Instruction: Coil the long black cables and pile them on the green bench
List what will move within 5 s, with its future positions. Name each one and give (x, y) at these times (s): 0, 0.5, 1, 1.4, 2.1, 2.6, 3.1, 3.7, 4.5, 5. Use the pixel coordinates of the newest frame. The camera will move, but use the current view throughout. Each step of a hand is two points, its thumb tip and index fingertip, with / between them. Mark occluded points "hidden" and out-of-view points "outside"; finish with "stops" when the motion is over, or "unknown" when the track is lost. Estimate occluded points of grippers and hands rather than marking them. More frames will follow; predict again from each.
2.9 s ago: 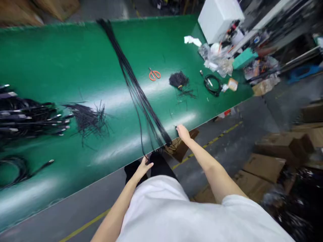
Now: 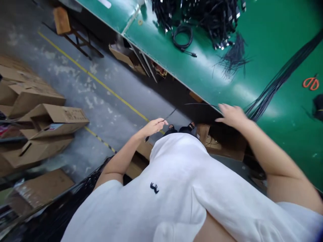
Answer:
long black cable: (194, 104) (174, 138) (184, 125) (178, 109) (208, 124) (186, 109) (206, 120) (174, 104) (178, 113) (209, 121)
left hand: (167, 123)/(168, 125) (160, 119)/(162, 121) (180, 125)/(182, 130) (160, 98)/(171, 106) (210, 126)/(205, 134) (177, 91)/(186, 103) (214, 126)/(205, 129) (169, 82)/(180, 84) (176, 96)/(186, 99) (216, 131)/(210, 133)
right hand: (211, 116)/(217, 113) (182, 142)/(183, 144) (193, 118)/(191, 120) (213, 110)/(208, 112) (221, 123)/(214, 126) (239, 110)/(235, 109) (219, 124)/(211, 126) (220, 133)/(219, 135) (231, 120)/(228, 123) (218, 128)/(211, 133)

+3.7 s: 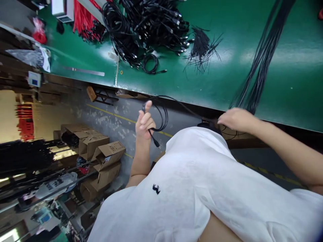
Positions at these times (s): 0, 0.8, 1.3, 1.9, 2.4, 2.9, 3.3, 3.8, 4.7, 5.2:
long black cable: (157, 116) (166, 120) (184, 119) (156, 118) (169, 124) (159, 116) (181, 121) (182, 127) (175, 133) (173, 117)
left hand: (141, 105)/(149, 102) (151, 112)/(159, 110) (190, 126)/(193, 127) (153, 112)/(159, 108) (150, 118)/(158, 126) (168, 117)/(171, 118) (187, 129)/(188, 135) (185, 127)/(186, 133) (176, 139)/(178, 142) (182, 123)/(181, 129)
right hand: (219, 120)/(221, 122) (227, 102)/(228, 105) (191, 123)/(194, 127) (208, 135)/(208, 136) (221, 94)/(221, 100) (199, 131)/(204, 132) (190, 124)/(190, 118) (184, 124)/(185, 123) (179, 133)/(176, 132) (180, 122)/(181, 124)

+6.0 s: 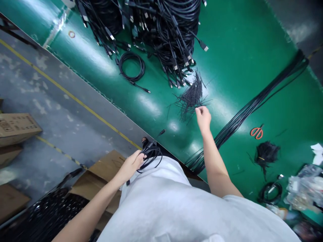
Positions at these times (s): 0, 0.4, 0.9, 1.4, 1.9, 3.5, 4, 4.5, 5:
long black cable: (150, 155) (151, 150) (160, 155) (132, 160) (126, 177) hidden (146, 144) (138, 155) (137, 148)
black twist tie: (196, 108) (205, 109) (159, 143) (146, 137) hidden hidden hidden hidden (151, 128)
left hand: (144, 154)/(144, 160) (146, 148)/(145, 155) (157, 140)/(157, 142) (145, 138)/(146, 128) (148, 139)/(152, 135) unknown
right hand: (196, 108)/(194, 114) (205, 110)/(205, 113) (159, 140)/(159, 142) (148, 144)/(149, 142) (148, 143)/(146, 139) unknown

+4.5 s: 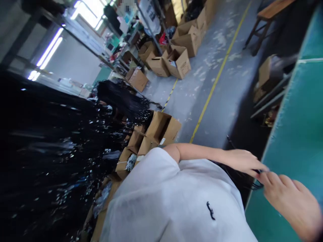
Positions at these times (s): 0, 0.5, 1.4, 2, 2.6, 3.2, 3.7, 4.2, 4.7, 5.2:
long black cable: (256, 177) (274, 178) outside outside stops
long black cable: hidden hidden hidden hidden hidden (237, 220) outside (193, 177) (181, 165) (185, 173)
left hand: (260, 178)/(261, 176) (247, 166)/(252, 167) (300, 127)/(302, 129) (270, 120)/(281, 120) (203, 179)/(202, 183) (201, 170)/(210, 175) (189, 177)/(186, 172) (175, 136)/(175, 137) (165, 150)/(166, 154) unknown
right hand: (267, 178)/(264, 183) (253, 168)/(247, 171) outside (196, 177)/(196, 176) (215, 195)/(212, 194) (224, 205)/(218, 199) unknown

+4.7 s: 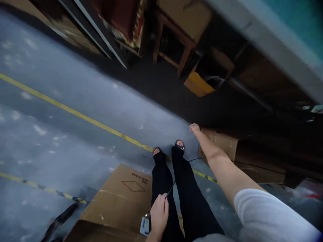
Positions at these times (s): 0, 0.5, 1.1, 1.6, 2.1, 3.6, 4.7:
long black cable: (184, 167) (194, 162) (206, 157) (199, 153) (203, 173) (202, 240) hidden

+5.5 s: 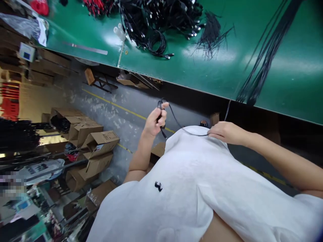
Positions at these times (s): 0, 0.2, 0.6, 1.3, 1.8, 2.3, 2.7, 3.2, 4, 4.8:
long black cable: (165, 113) (178, 117) (173, 120) (158, 112) (176, 122) (162, 119) (185, 122) (173, 119) (182, 127) (155, 117)
left hand: (159, 107)/(164, 106) (184, 117)/(186, 120) (156, 109)/(164, 106) (150, 99)/(155, 102) (160, 111)/(166, 121) (156, 112)/(160, 107) (188, 127)/(192, 127) (162, 111)/(166, 115) (171, 119)/(176, 128) (152, 116)/(158, 112)
right hand: (211, 133)/(210, 135) (199, 123)/(197, 127) (233, 103)/(231, 107) (198, 135)/(203, 136) (241, 95)/(239, 99) (236, 108)/(231, 108) (199, 118)/(196, 121) (223, 101)/(220, 105) (218, 104)/(218, 110) (210, 123)/(213, 123)

